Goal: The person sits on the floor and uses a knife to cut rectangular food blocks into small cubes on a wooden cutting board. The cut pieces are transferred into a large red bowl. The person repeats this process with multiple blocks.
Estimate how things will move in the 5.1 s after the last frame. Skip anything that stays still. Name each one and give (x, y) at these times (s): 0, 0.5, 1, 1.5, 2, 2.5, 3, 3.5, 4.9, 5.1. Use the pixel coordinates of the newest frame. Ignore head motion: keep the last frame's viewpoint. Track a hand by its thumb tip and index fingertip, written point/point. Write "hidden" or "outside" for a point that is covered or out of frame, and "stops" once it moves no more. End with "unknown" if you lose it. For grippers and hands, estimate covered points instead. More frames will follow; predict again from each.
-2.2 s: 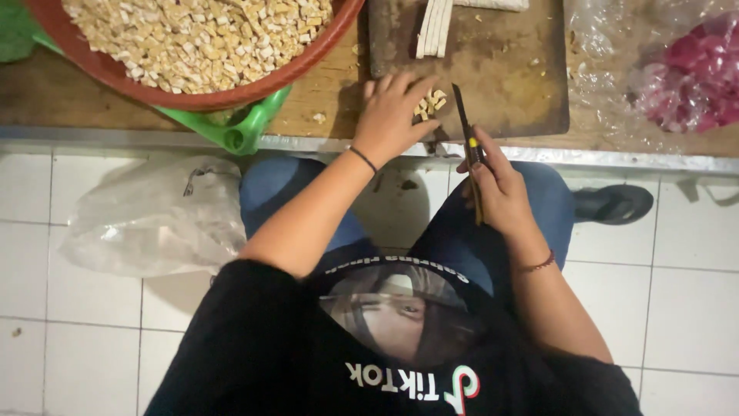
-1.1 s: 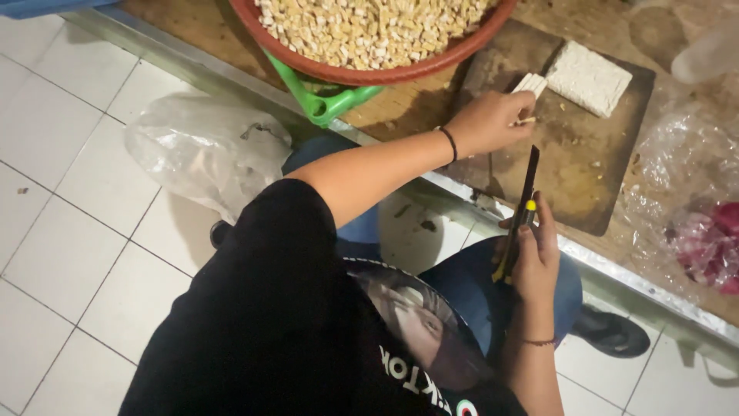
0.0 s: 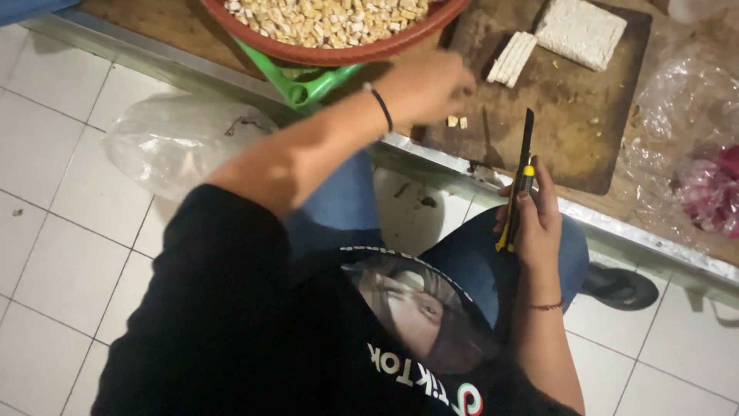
black and yellow utility knife: (522, 180) (522, 180) (517, 178) (516, 179) (516, 179) (491, 178) (483, 178) (484, 182) (492, 182) (487, 170)
tempeh strip: (502, 57) (502, 57) (502, 57) (499, 50) (470, 117) (471, 131) (469, 130) (471, 130) (468, 127) (464, 125)
left hand: (459, 102)/(464, 90) (462, 108)/(463, 100) (441, 7)/outside (488, 75)/(501, 46) (451, 114)/(455, 106) (476, 140)/(478, 127) (474, 139)/(472, 134) (476, 136)/(473, 134) (475, 143)/(476, 121) (472, 135)/(474, 118)
right hand: (522, 197)/(538, 160) (522, 197)/(537, 160) (517, 194)/(530, 159) (516, 194)/(531, 159) (516, 195)/(529, 162) (488, 204)/(500, 167) (482, 200)/(490, 164) (483, 204)/(489, 172) (489, 203)/(498, 169) (486, 192)/(494, 155)

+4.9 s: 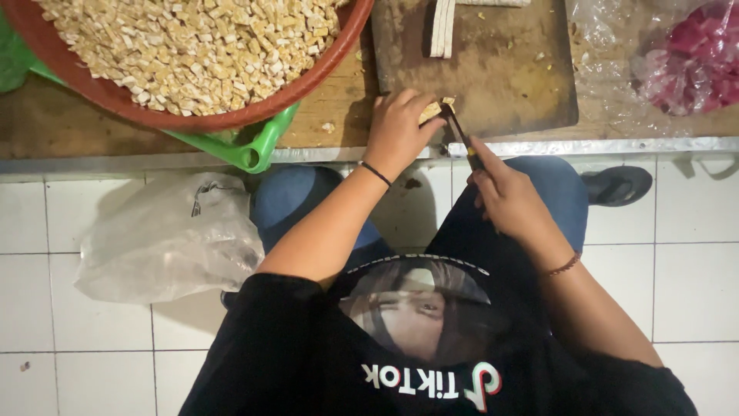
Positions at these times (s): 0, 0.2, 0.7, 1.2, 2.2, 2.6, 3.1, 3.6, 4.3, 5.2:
black and yellow utility knife: (471, 154) (462, 145) (455, 140) (475, 150) (467, 153) (457, 137) (456, 145) (460, 143) (460, 154) (449, 138)
left hand: (439, 122)/(431, 100) (434, 116)/(429, 99) (433, 110)/(429, 107) (435, 117)/(429, 94) (434, 112)/(430, 99) (428, 110)/(425, 106) stops
right hand: (477, 175)/(472, 138) (471, 166)/(463, 128) (461, 161)/(455, 124) (481, 172)/(476, 134) (477, 174)/(468, 138) (465, 158)/(458, 119) (468, 168)/(460, 130) (467, 163)/(460, 123) (469, 173)/(461, 136) (459, 161)/(450, 122)

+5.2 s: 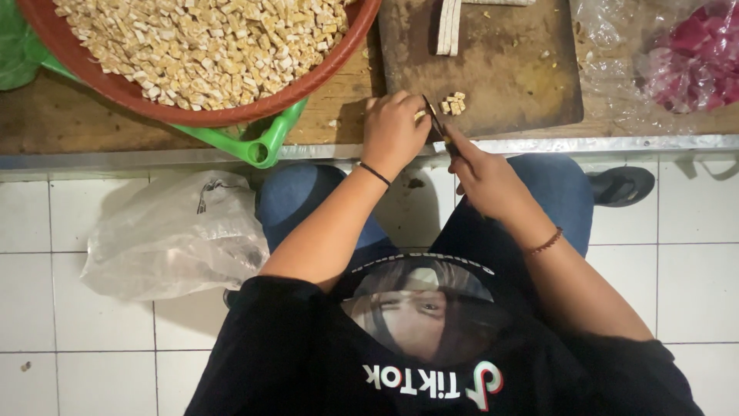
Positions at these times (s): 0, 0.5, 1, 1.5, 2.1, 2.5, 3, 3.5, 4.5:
black and yellow utility knife: (448, 141) (469, 148) (447, 138) (464, 156) (451, 139) (447, 137) (469, 145) (444, 132) (444, 135)
right hand: (458, 163)/(449, 125) (476, 170)/(469, 132) (456, 157)/(446, 119) (473, 176)/(466, 141) (458, 160)/(450, 122) (458, 157)/(447, 119) (478, 169)/(471, 131) (456, 152)/(445, 114) (454, 156)/(443, 117)

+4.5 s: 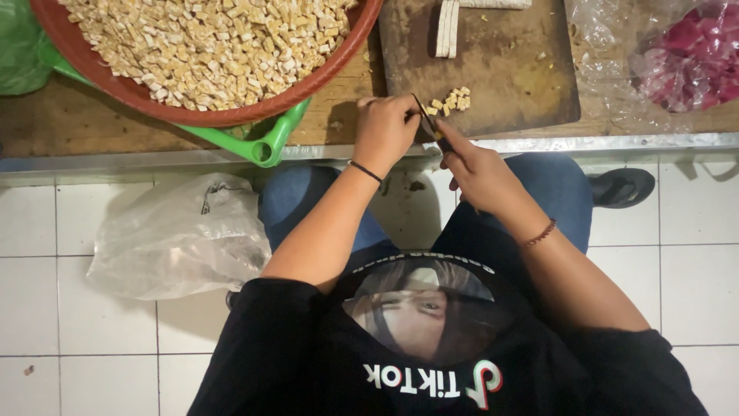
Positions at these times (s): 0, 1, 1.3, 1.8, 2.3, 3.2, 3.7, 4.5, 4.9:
black and yellow utility knife: (440, 138) (489, 142) (493, 138) (520, 115) (518, 113) (520, 115) (519, 117) (517, 117) (513, 119)
small pile of tempeh cubes: (453, 102) (461, 96) (466, 95) (460, 72) (443, 50) hidden hidden hidden hidden
left hand: (417, 114)/(416, 114) (454, 118)/(454, 78) (467, 108)/(456, 90) (463, 72)/(460, 61) (459, 20)/(455, 24) (354, 16)/(348, 11) (446, 89)/(450, 70) unknown
right hand: (450, 158)/(439, 120) (500, 155)/(493, 120) (502, 150)/(495, 115) (529, 126)/(532, 86) (528, 125)/(530, 84) (528, 127)/(530, 88) (527, 131)/(532, 90) (525, 132)/(529, 92) (520, 133)/(522, 95)

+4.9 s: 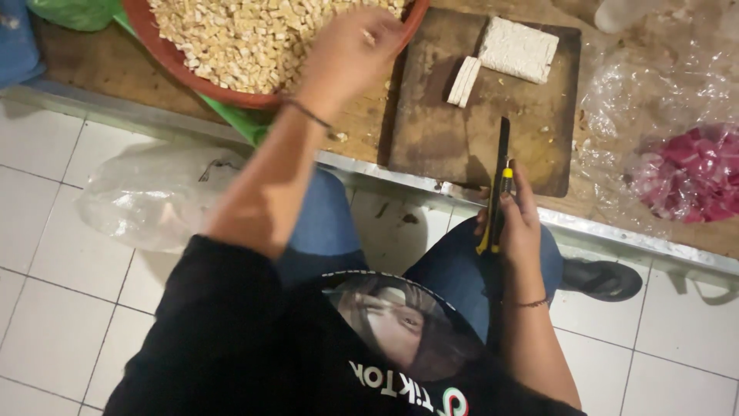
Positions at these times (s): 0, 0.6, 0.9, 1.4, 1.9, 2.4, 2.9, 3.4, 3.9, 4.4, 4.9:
black and yellow utility knife: (501, 185) (500, 186) (502, 186) (497, 188) (454, 198) (450, 195) (444, 184) (457, 205) (443, 178) (448, 204) (439, 179)
tempeh strip: (458, 80) (451, 78) (439, 76) (434, 146) (436, 155) (433, 159) (430, 160) (428, 158) (426, 155) (429, 154) (422, 154)
left hand: (388, 40)/(388, 33) (452, 74)/(446, 79) (438, 72)/(434, 74) (429, 144)/(430, 130) (440, 157)/(440, 152) (437, 162)/(436, 159) (435, 165)/(432, 162) (433, 168)/(434, 151) (433, 160)/(432, 154) (434, 158)/(435, 148) (429, 157)/(430, 152)
right hand: (504, 199)/(515, 165) (504, 202)/(514, 168) (507, 201)/(513, 168) (499, 200)/(509, 169) (454, 221)/(462, 186) (449, 221)/(455, 188) (445, 209)/(450, 178) (458, 228)/(464, 193) (443, 201)/(448, 167) (449, 223)/(454, 190) (438, 195)/(444, 162)

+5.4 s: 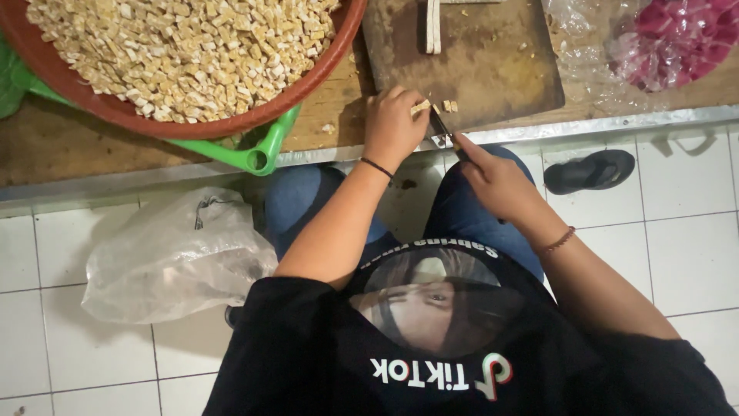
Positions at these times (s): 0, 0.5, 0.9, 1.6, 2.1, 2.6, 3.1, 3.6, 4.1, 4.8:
black and yellow utility knife: (458, 150) (449, 130) (443, 134) (452, 139) (443, 141) (456, 142) (435, 133) (457, 147) (432, 131) (455, 141)
tempeh strip: (419, 107) (413, 110) stops
left hand: (425, 108)/(421, 103) (420, 110)/(418, 107) (422, 110)/(419, 105) (418, 111)/(414, 105) (418, 111)/(414, 109) (414, 112)/(410, 104) (414, 112)/(410, 107) (416, 116)/(412, 97) (413, 112)/(409, 109) (414, 117)/(405, 106)
right hand: (463, 164)/(457, 129) (454, 147)/(445, 109) (453, 150)/(443, 114) (458, 157)/(449, 123) (452, 158)/(440, 125) (462, 161)/(454, 126) (445, 151)/(432, 118) (466, 169)/(459, 136) (440, 150)/(429, 116) (463, 162)/(456, 128)

